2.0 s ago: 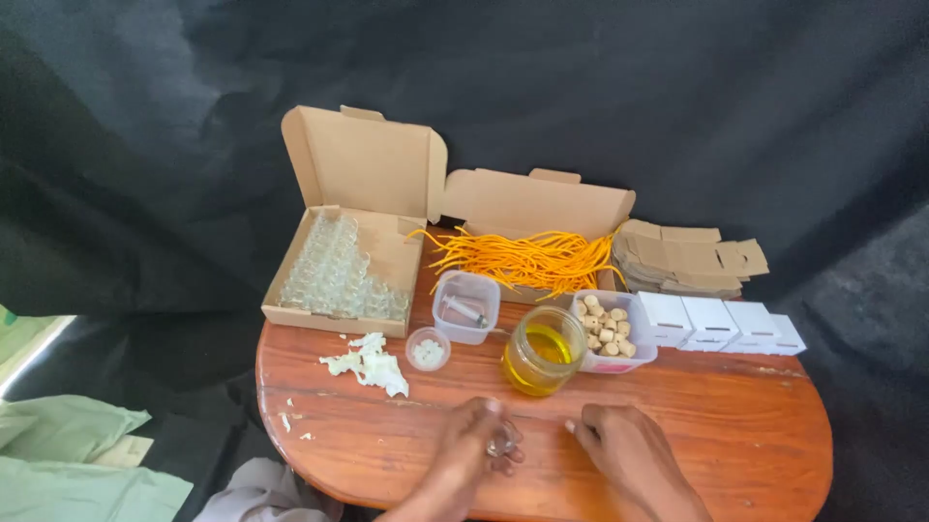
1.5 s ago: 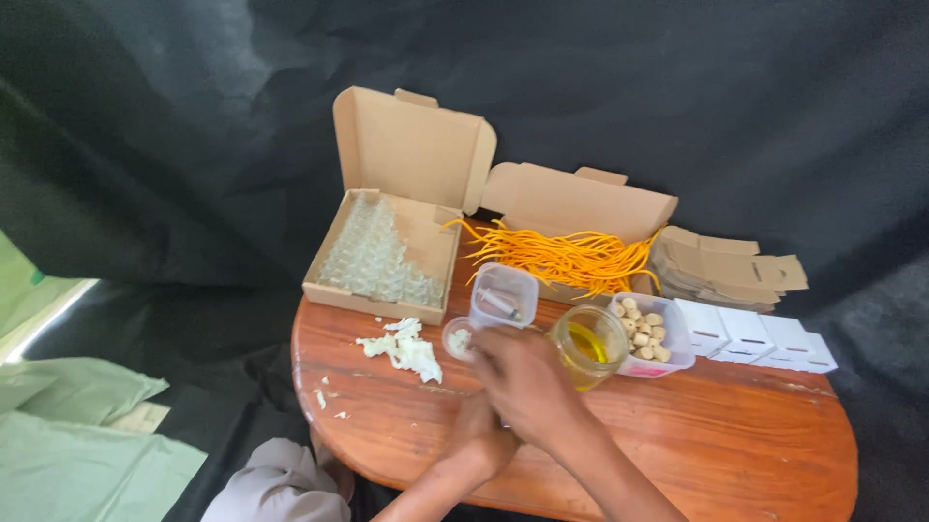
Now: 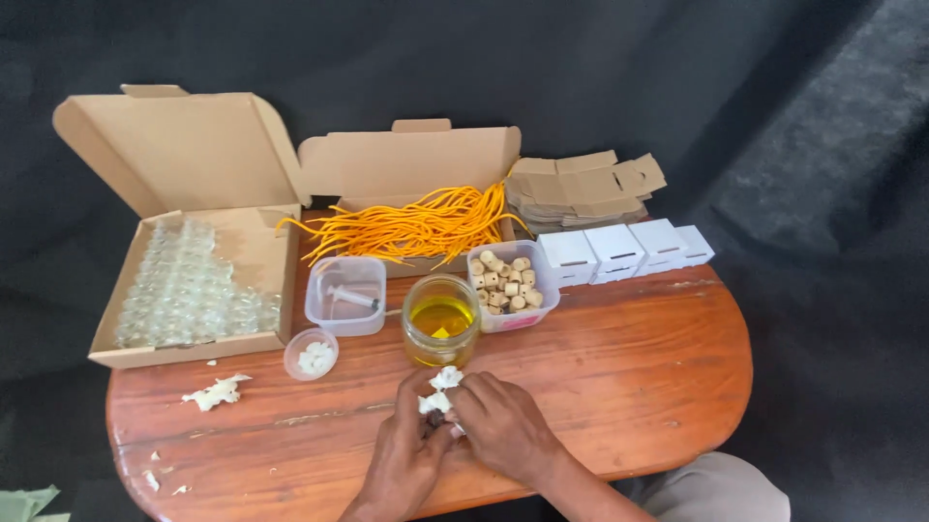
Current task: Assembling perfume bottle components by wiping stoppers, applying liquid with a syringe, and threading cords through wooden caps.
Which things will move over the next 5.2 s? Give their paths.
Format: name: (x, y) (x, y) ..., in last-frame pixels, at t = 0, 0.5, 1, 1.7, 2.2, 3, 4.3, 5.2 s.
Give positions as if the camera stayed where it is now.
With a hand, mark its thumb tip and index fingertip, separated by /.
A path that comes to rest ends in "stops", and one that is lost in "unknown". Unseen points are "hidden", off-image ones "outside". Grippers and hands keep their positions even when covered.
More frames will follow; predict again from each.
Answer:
small clear glass bottle: (434, 418) (434, 415) (450, 417) (466, 424) (470, 419) (471, 416) (468, 434) (464, 427)
crumpled white tissue: (441, 394) (441, 391) (458, 405) (463, 401) (467, 403) (468, 399) (466, 417) (467, 407)
left hand: (447, 428)/(437, 373) (450, 425)/(436, 366) (470, 426)/(456, 372) (458, 438)/(464, 411) (471, 415)/(464, 423) (476, 412)/(471, 426) (466, 404)/(474, 445) (454, 395)/(473, 421)
right hand: (446, 407)/(456, 406) (451, 410)/(452, 402) (455, 394)/(484, 415) (468, 376)/(494, 412) (476, 378)/(503, 416) (475, 375)/(495, 419) (466, 382)/(490, 423) (472, 373)/(497, 414)

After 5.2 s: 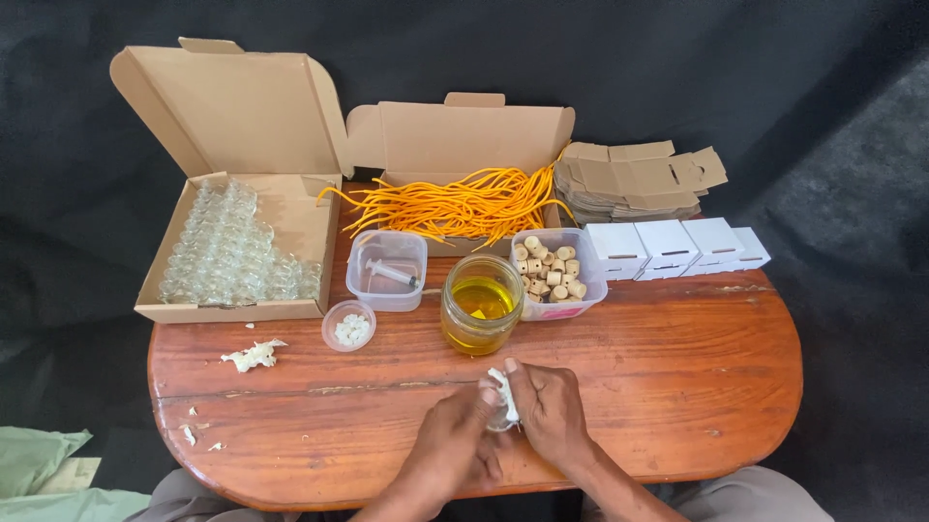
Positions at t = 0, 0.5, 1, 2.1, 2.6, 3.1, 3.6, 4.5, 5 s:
small clear glass bottle: (499, 416) (491, 423) (483, 401) (487, 420) (490, 403) (492, 408) stops
crumpled white tissue: (505, 396) (499, 407) (508, 375) (494, 398) (506, 392) (502, 394) (504, 391) (500, 399) (498, 399)
left hand: (492, 383)/(508, 410) (488, 382)/(505, 449) (462, 365)/(494, 425) (468, 375)/(506, 448) (502, 415)/(499, 402) (495, 397)/(497, 405) (504, 403)/(497, 407) (468, 374)/(504, 434) (482, 389)/(490, 403)
right hand: (512, 362)/(534, 406) (503, 379)/(517, 422) (526, 354)/(522, 392) (501, 387)/(515, 418) (511, 374)/(534, 406) (505, 373)/(524, 408) (507, 370)/(528, 407) (503, 377)/(523, 413) (504, 379)/(519, 410)

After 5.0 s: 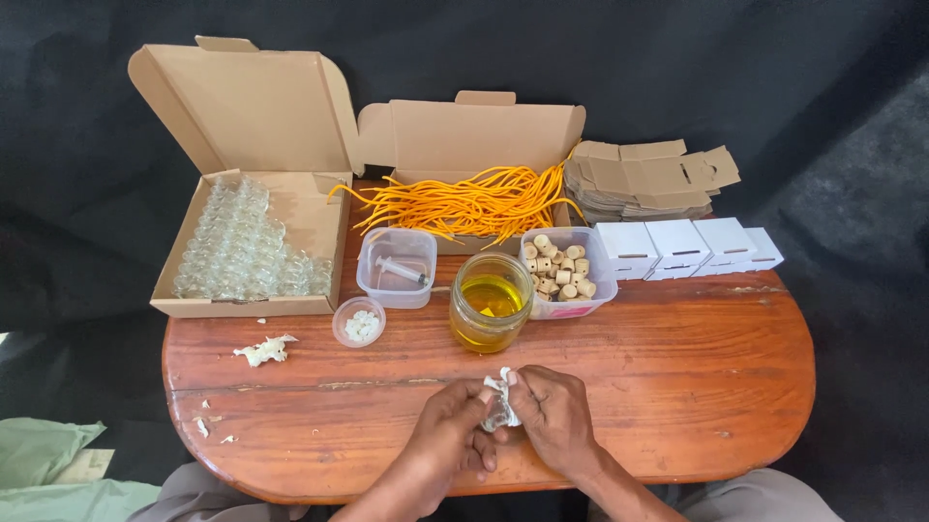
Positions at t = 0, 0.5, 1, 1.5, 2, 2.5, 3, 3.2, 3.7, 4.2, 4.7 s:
small clear glass bottle: (495, 412) (494, 414) (508, 419) (485, 385) (483, 387) (479, 390) (476, 392) (476, 399) (482, 399) (492, 410) (490, 404)
crumpled white tissue: (505, 397) (506, 400) (511, 391) (496, 371) (496, 377) (479, 379) (500, 380) (491, 381) (507, 379) (509, 400) (500, 407)
left hand: (490, 388)/(498, 402) (480, 379)/(505, 429) (508, 404)/(509, 420) (479, 383)/(477, 382) (488, 380)/(503, 375) (477, 376)/(498, 377) (497, 388)/(488, 402) (499, 392)/(490, 403) (494, 411)/(497, 386) (489, 420)/(486, 414) (480, 418)/(480, 405)
right hand: (511, 378)/(526, 409) (510, 377)/(535, 411) (517, 368)/(541, 406) (482, 399)/(483, 373) (488, 397)/(492, 382) (482, 410)/(480, 386) (509, 391)/(496, 379) (504, 386)/(484, 368) (511, 375)/(501, 367) (504, 384)/(509, 395) (501, 382)/(499, 395)

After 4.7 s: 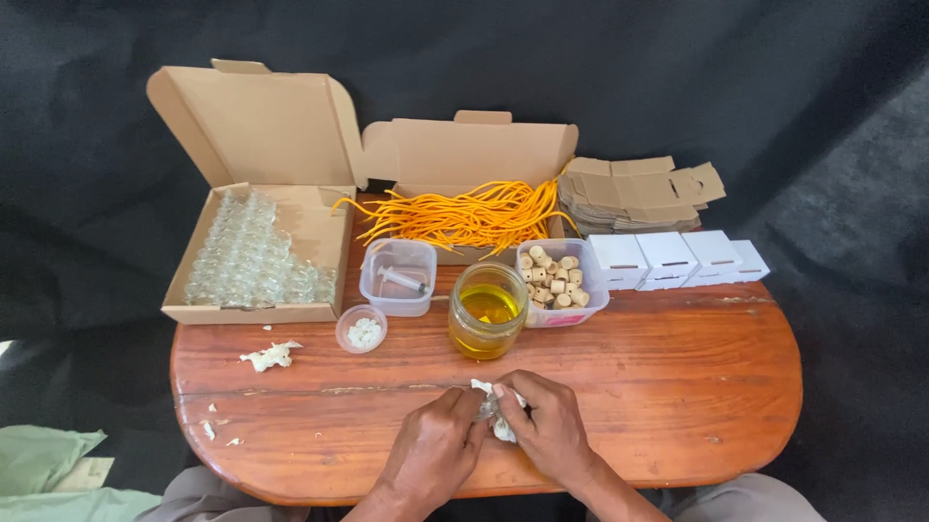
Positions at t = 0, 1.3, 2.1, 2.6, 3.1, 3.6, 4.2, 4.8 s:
small clear glass bottle: (488, 409) (503, 422) (503, 411) (504, 413) (491, 402) (481, 404) (479, 394) hidden
crumpled white tissue: (498, 410) (526, 425) (527, 417) (533, 377) (513, 374) (500, 392) (501, 380) (494, 398)
left hand: (478, 422)/(478, 409) (493, 390)/(519, 448) (512, 408)/(509, 401) (505, 400)/(502, 399) (487, 391)/(489, 392) (476, 385)/(484, 401) (471, 381)/(481, 385) (480, 383)/(493, 404)
right hand: (499, 386)/(497, 399) (515, 390)/(524, 418) (517, 377)/(540, 411) (557, 352)/(545, 388) (525, 370)/(521, 349) (501, 406)/(507, 392) (512, 388)/(510, 382) (495, 413)/(495, 398)

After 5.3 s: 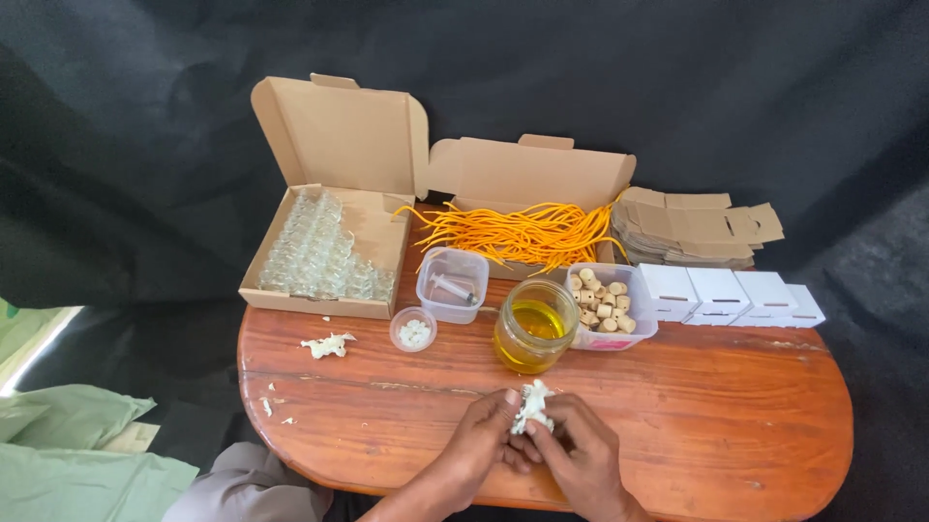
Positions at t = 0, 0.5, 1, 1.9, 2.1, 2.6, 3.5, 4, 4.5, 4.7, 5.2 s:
crumpled white tissue: (533, 406) (528, 407) (432, 413) (340, 377) stops
plastic syringe: (453, 287) (453, 287) (453, 287) (453, 287) (445, 283) (477, 282) (544, 279) hidden hidden hidden hidden
left hand: (516, 391)/(538, 416) (497, 371)/(529, 401) (517, 434)/(538, 448) (530, 401)/(528, 379) (527, 407)/(531, 390) (522, 423)/(515, 390) (533, 301)/(532, 286) (535, 307)/(544, 306) (536, 308)/(533, 301) (525, 311)/(526, 302) (523, 309)/(524, 302)
right hand: (532, 422)/(536, 419) (523, 432)/(525, 427) (436, 433)/(430, 411) (464, 292)/(444, 280) (451, 297)/(450, 286) (466, 268)/(463, 272) (551, 293)/(547, 271) (559, 305)/(557, 304) stops

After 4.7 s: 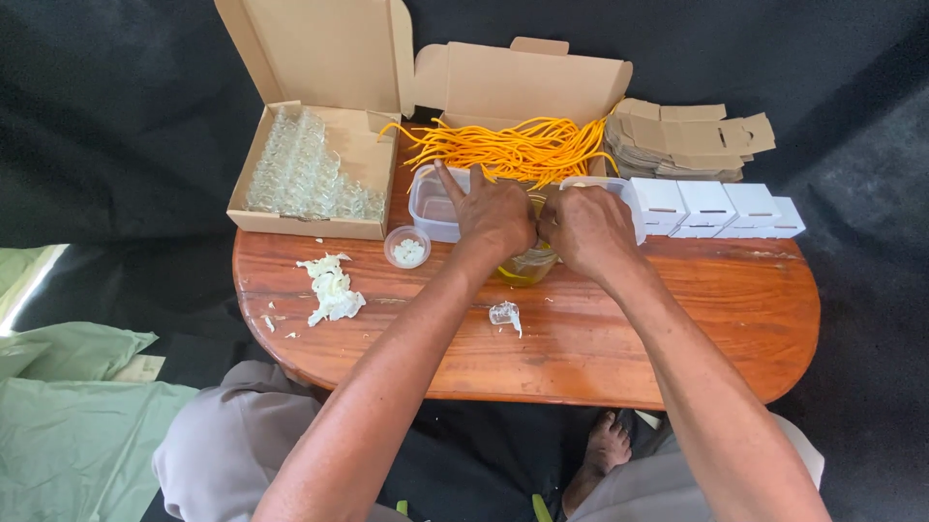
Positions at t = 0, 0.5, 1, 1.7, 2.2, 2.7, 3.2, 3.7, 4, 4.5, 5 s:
small clear glass bottle: (504, 313) (504, 313) (504, 313) (504, 313) (504, 313) (504, 313) (504, 313) (506, 289) (500, 288) (533, 311) (538, 314)
plastic syringe: hidden hidden (543, 224) (551, 215) (555, 200) (563, 183) (586, 195) (602, 235) (592, 288) (574, 295) (579, 305)
left hand: (515, 223)/(516, 216) (513, 222)/(513, 216) (517, 223)/(515, 217) (525, 229)/(526, 223) (539, 222)/(539, 215) (541, 213)/(540, 203) (513, 329)/(494, 292) (508, 296)/(504, 281) (497, 292)/(494, 278) (536, 321)/(531, 309) (537, 331)/(535, 311)
right hand: (546, 227)/(545, 225) (546, 222)/(549, 223) (554, 214)/(557, 216) (567, 201)/(568, 201) (572, 178)/(578, 169) (556, 201)/(573, 149) (584, 204)/(590, 171) (605, 230)/(607, 212) (590, 291)/(587, 265) (564, 301)/(561, 301) (547, 309)/(550, 311)

